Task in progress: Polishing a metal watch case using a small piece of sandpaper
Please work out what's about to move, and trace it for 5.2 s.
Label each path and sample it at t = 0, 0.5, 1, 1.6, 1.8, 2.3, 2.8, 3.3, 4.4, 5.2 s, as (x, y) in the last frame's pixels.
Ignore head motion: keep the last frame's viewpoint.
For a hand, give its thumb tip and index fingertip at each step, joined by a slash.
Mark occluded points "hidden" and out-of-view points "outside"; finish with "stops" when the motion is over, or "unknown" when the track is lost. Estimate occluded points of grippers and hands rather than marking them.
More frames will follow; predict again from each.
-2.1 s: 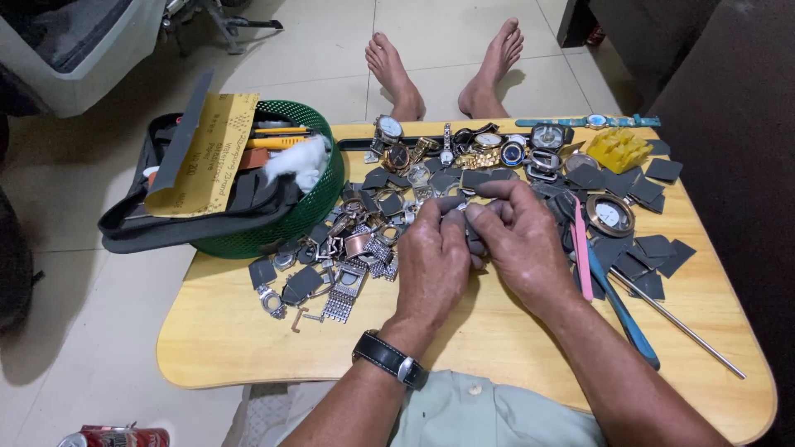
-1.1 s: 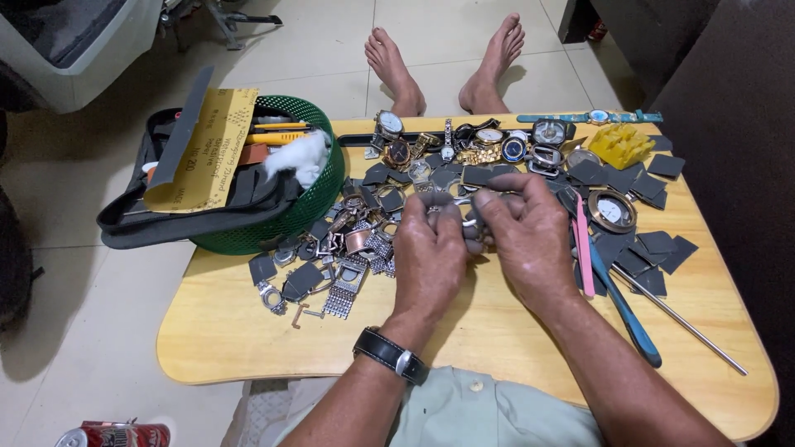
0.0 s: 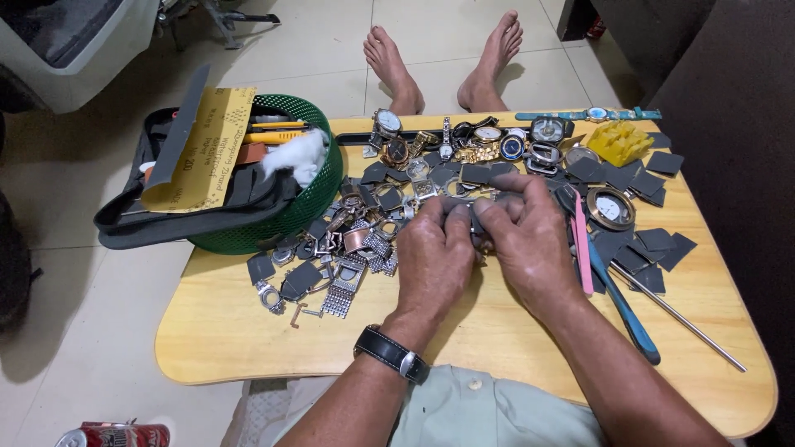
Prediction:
silver metal watch case: (476, 225) (488, 225) (480, 225) (485, 226) (476, 220) (469, 210) (477, 223) (464, 219) (466, 218) (478, 222)
small dark sandpaper piece: (479, 221) (489, 201) (481, 214) (484, 208) (487, 210) (475, 217) (478, 209) (468, 229) (477, 220) (480, 208)
left hand: (457, 213)/(469, 215) (468, 217)/(477, 219) (459, 214)/(469, 216) (466, 214)/(475, 217) (457, 209)/(464, 209) (457, 207)/(465, 206) (453, 213)/(470, 206) (450, 207)/(455, 205) (447, 206)/(458, 204) (458, 204)/(472, 204)
right hand: (484, 205)/(497, 182) (494, 185)/(505, 172) (483, 200)/(493, 186) (486, 191)/(495, 179) (485, 198)/(493, 179) (473, 199)/(480, 187) (484, 197)/(493, 179) (469, 210)/(484, 186) (472, 203)/(478, 192) (482, 190)/(494, 180)

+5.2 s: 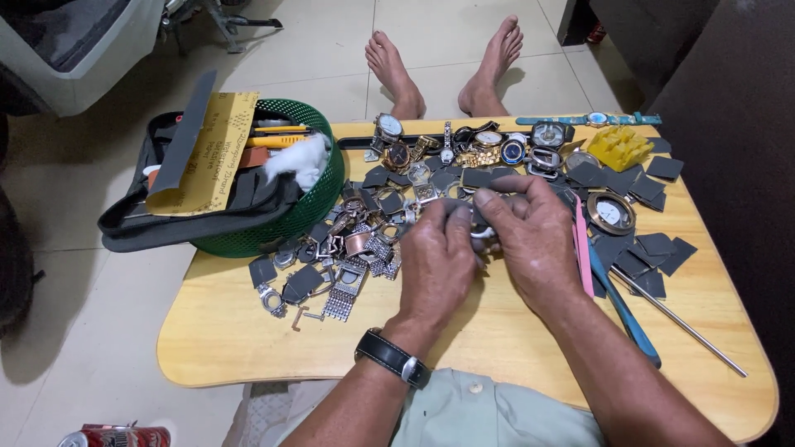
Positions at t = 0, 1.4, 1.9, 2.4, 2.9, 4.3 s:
silver metal watch case: (479, 227) (472, 221) (464, 217) (474, 218) (475, 223) (476, 225)
left hand: (459, 209)/(473, 209) (454, 220)/(461, 200) (449, 214)/(452, 207) (460, 216)/(461, 213) stops

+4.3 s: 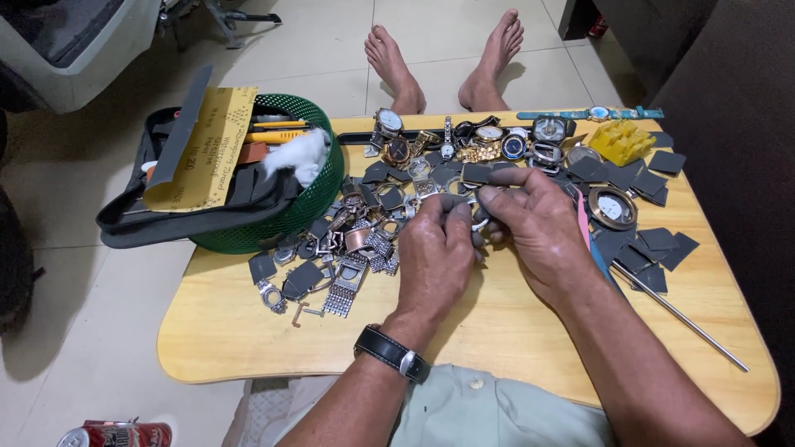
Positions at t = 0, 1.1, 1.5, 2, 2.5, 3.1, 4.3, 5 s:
right hand: (482, 193)/(492, 178) (494, 187)/(506, 175) (513, 179)/(520, 170) (496, 194)/(513, 162) (477, 205)/(472, 187) (487, 190)/(491, 180) (475, 196)/(483, 183) (477, 199)/(480, 186)

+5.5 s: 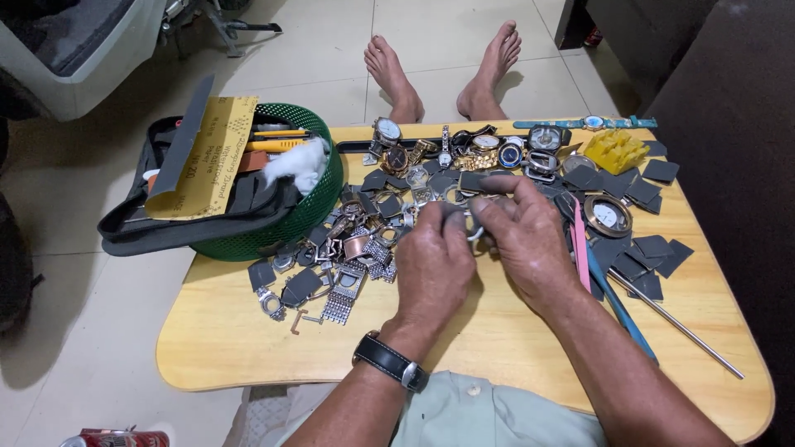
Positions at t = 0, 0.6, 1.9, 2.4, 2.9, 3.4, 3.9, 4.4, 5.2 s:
silver metal watch case: (472, 227) (484, 229) (474, 226) (463, 224) (459, 223) (458, 219) (448, 212) (434, 215) (457, 223)
small dark sandpaper piece: (476, 217) (485, 209) (477, 220) (472, 226) (465, 219) (464, 222) (482, 234) (464, 245) (472, 218)
left hand: (452, 217)/(462, 217) (462, 218)/(474, 220) (456, 216)/(465, 218) (445, 214)/(455, 212) (448, 218)/(456, 214) (440, 212)/(447, 210) (432, 211)/(440, 207) (427, 208)/(435, 209) (445, 225)/(449, 208)
right hand: (479, 205)/(482, 183) (491, 197)/(500, 183) (479, 207)/(487, 197) (471, 208)/(479, 193) (469, 201)/(470, 196) (476, 203)/(475, 201) (486, 209)/(485, 207) (475, 241)/(471, 228) (480, 213)/(486, 204)

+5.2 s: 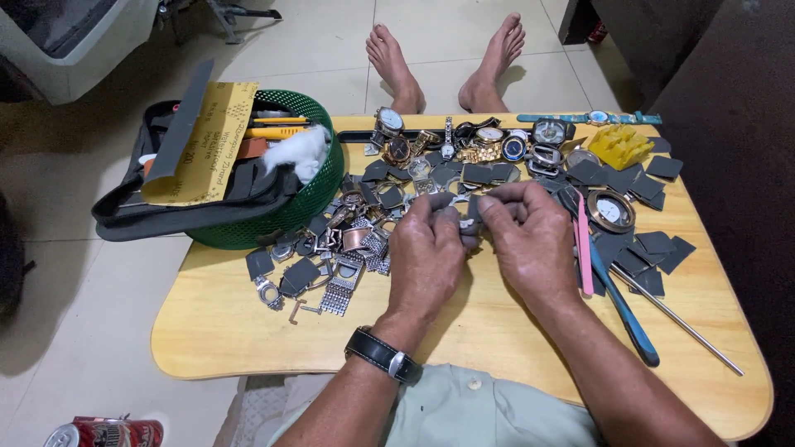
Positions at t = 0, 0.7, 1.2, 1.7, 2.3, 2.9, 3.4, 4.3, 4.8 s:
silver metal watch case: (461, 215) (461, 213) (451, 206) (454, 208) (454, 210) (456, 209) (453, 207) (445, 197) (440, 197)
small dark sandpaper piece: (476, 210) (468, 220) (470, 254) stops
blue-handled toothbrush: (610, 287) (610, 287) (589, 237) (571, 193) (545, 195) (579, 189) (514, 182) (465, 218) (465, 214)
pink tweezers: (583, 247) (583, 247) (581, 242) (579, 235) (552, 230) (552, 215) stops
left hand: (449, 216)/(453, 200) (444, 214)/(453, 200) (441, 207)/(443, 195) (444, 209)/(446, 198) (444, 207)/(448, 197) (445, 208)/(448, 197) (446, 211)/(442, 186) (427, 206)/(431, 186) (428, 213)/(426, 182)
right hand: (484, 205)/(490, 196) (480, 212)/(482, 206) (547, 212)/(558, 207) (583, 211)/(602, 183) (560, 225)/(573, 218) (575, 209)/(586, 182) (525, 206)/(518, 209) (470, 236)/(467, 226) (472, 232)/(467, 227)

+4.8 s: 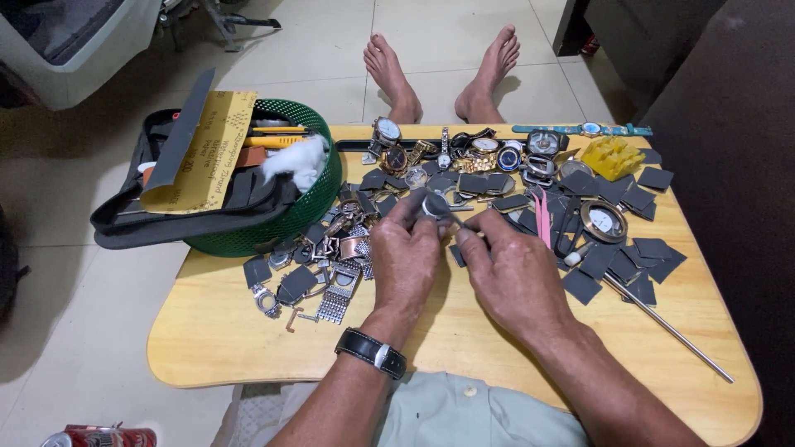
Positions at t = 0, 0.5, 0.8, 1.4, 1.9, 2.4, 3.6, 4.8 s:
left hand: (423, 222)/(422, 191) (421, 226)/(413, 193) (422, 225)/(415, 193) (423, 226)/(418, 191) (421, 222)/(415, 189) (414, 205)/(430, 195) (412, 202)/(420, 183) (417, 200)/(424, 188)

